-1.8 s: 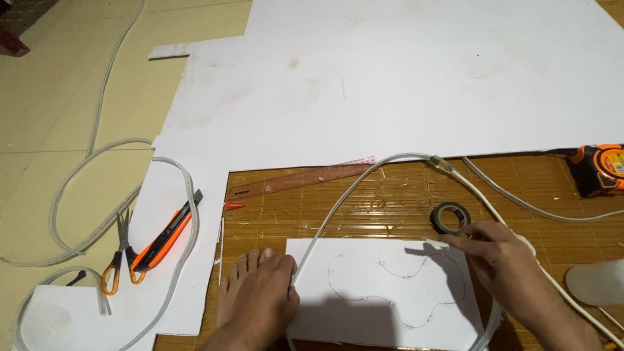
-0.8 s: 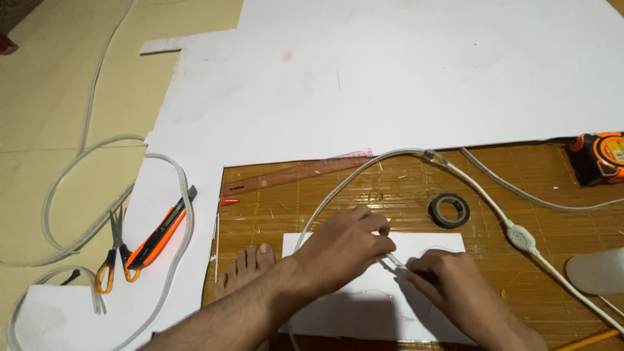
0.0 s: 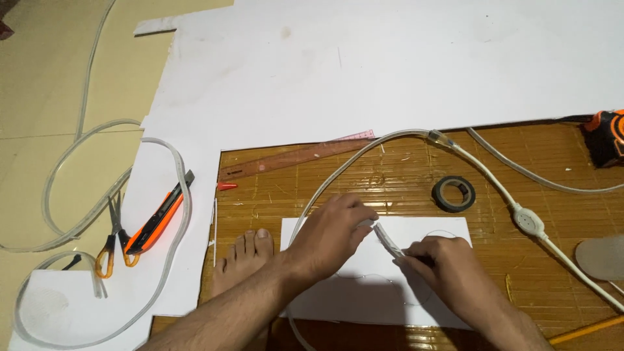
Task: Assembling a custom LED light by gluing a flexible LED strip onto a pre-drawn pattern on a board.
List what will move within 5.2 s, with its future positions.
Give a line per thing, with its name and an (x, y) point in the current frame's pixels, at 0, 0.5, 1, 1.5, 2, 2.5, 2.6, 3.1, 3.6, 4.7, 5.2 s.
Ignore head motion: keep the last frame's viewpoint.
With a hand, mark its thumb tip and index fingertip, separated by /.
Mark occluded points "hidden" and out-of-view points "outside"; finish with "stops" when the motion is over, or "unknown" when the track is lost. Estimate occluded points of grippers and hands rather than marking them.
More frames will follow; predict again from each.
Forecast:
flexible LED strip with power cord: (291, 244) (288, 258) stops
left hand: (367, 226)/(370, 222) (382, 244)/(370, 253) (378, 245)/(373, 253) (382, 246)/(382, 252) (377, 246)/(381, 249) (373, 243)/(377, 257) (373, 244)/(374, 260) (377, 243)/(373, 258) (374, 244)/(375, 258) (382, 243)/(373, 251) (400, 243)/(388, 244)
right hand: (406, 267)/(407, 265) (397, 280)/(400, 285) (398, 282)/(401, 289) (419, 290)/(417, 289) (435, 272)/(433, 264) (425, 277)/(423, 273) (423, 276)/(421, 275) (426, 271)/(426, 277) (427, 265)/(425, 263) (434, 266)/(427, 259) (437, 266)/(429, 260)

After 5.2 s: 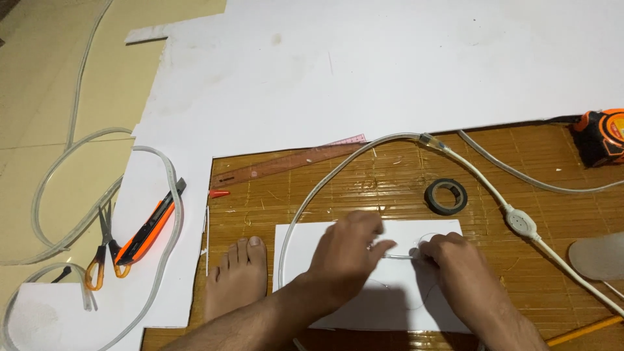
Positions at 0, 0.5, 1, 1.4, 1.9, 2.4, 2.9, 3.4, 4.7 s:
flexible LED strip with power cord: (282, 265) (280, 267) (287, 266) (290, 265) (292, 266) (293, 263) (294, 264) (295, 264) (302, 271)
left hand: (388, 245)/(377, 246) (396, 254)/(391, 260) (398, 252)/(392, 263) (394, 255)/(390, 262) (393, 252)/(390, 259) (394, 253)/(391, 258) (396, 252)/(393, 259) (397, 253)/(394, 257) (291, 287)/(254, 239)
right hand: (427, 266)/(420, 261) (462, 291)/(467, 281) (481, 287)/(478, 282) (471, 250)/(469, 245) (459, 234)/(456, 223) (458, 242)/(454, 230) (459, 246)/(456, 235) (456, 246)/(461, 238) (459, 247)/(467, 247)

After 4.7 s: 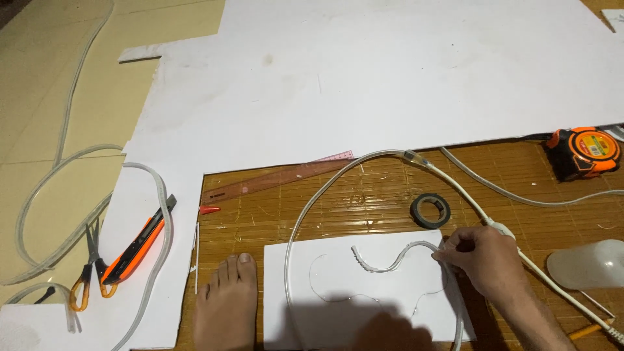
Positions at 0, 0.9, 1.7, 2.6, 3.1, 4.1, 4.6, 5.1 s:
flexible LED strip with power cord: (288, 288) (259, 285) (264, 282) (266, 280) (265, 283) stops
left hand: (276, 304)/(239, 257) (244, 285)/(238, 258) (243, 288)/(238, 258) (246, 269)/(239, 263) (245, 279)/(240, 259) (249, 281)/(242, 258) (248, 287)/(242, 259) (248, 280)/(241, 259)
right hand: (438, 259)/(447, 260) (435, 256)/(442, 257) (434, 258)/(446, 263) (459, 295)/(456, 302) (455, 297)/(455, 302) stops

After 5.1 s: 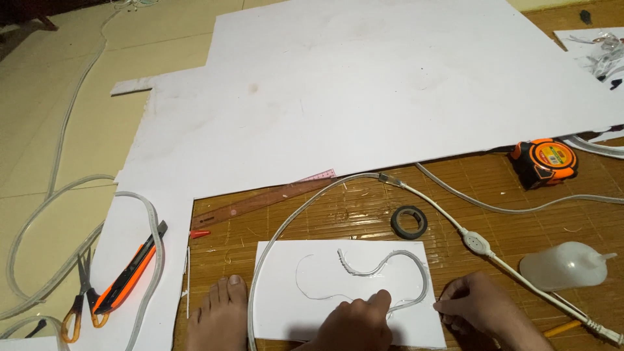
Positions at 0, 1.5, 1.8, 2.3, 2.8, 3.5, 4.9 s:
flexible LED strip with power cord: (251, 307) (254, 304) (253, 304) (253, 302) (253, 305) (242, 323) (248, 329)
left hand: (238, 303)/(230, 282) (237, 315)/(230, 283) (234, 312)/(230, 283) (233, 308)/(228, 281) (276, 322)/(271, 293) outside outside
right hand: (439, 309)/(444, 313) (413, 298)/(406, 286) (417, 299)/(408, 285) (415, 296)/(407, 286) (417, 299)/(405, 285) (411, 295)/(405, 282) (409, 297)/(409, 286)

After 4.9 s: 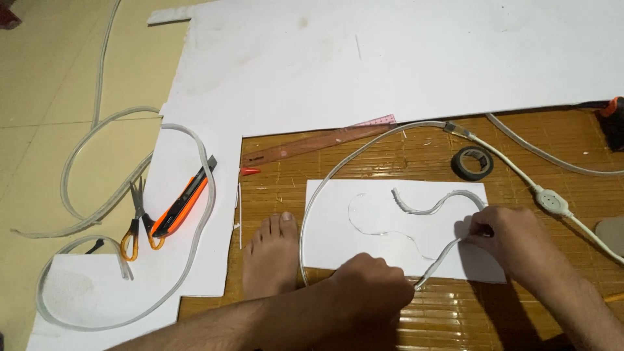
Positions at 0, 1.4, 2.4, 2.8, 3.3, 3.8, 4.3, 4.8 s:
flexible LED strip with power cord: (302, 258) (299, 242) (299, 244) (305, 243) (310, 244) (309, 242) (309, 246) (363, 247)
small white board with drawn pattern: (400, 230) (400, 230) (409, 221) (414, 219) (414, 219) (416, 219) (416, 219) (420, 224)
left hand: (387, 299)/(379, 301) (373, 231)/(380, 230) (381, 230)/(393, 224) (379, 230)/(394, 217) (393, 222)/(399, 217) (388, 224)/(393, 230) (392, 227)/(391, 232) (366, 233)/(364, 227)
right hand: (473, 244)/(473, 234) (468, 251)/(469, 237) (455, 259)/(464, 237) (441, 258)/(467, 247) (434, 244)/(464, 247) (438, 244)/(466, 241) (436, 244)/(467, 243) (437, 249)/(469, 253)

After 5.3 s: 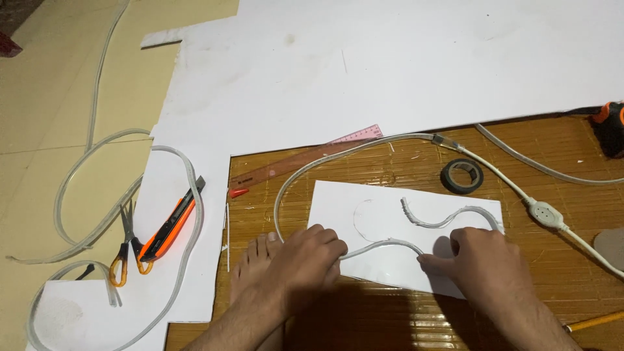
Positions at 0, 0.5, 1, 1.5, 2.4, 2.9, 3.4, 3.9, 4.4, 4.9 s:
flexible LED strip with power cord: (343, 256) (344, 239) (320, 245) (313, 230) (329, 223) (334, 221) (346, 208) (354, 205) stops
left hand: (332, 257)/(334, 266) (324, 234)/(327, 241) (286, 224)/(284, 227) (282, 198)/(278, 197) (318, 214)/(310, 203) (329, 209)/(326, 199) (344, 214)/(346, 213) (347, 218)/(351, 216) (350, 214)/(353, 215) (351, 214)/(353, 217)

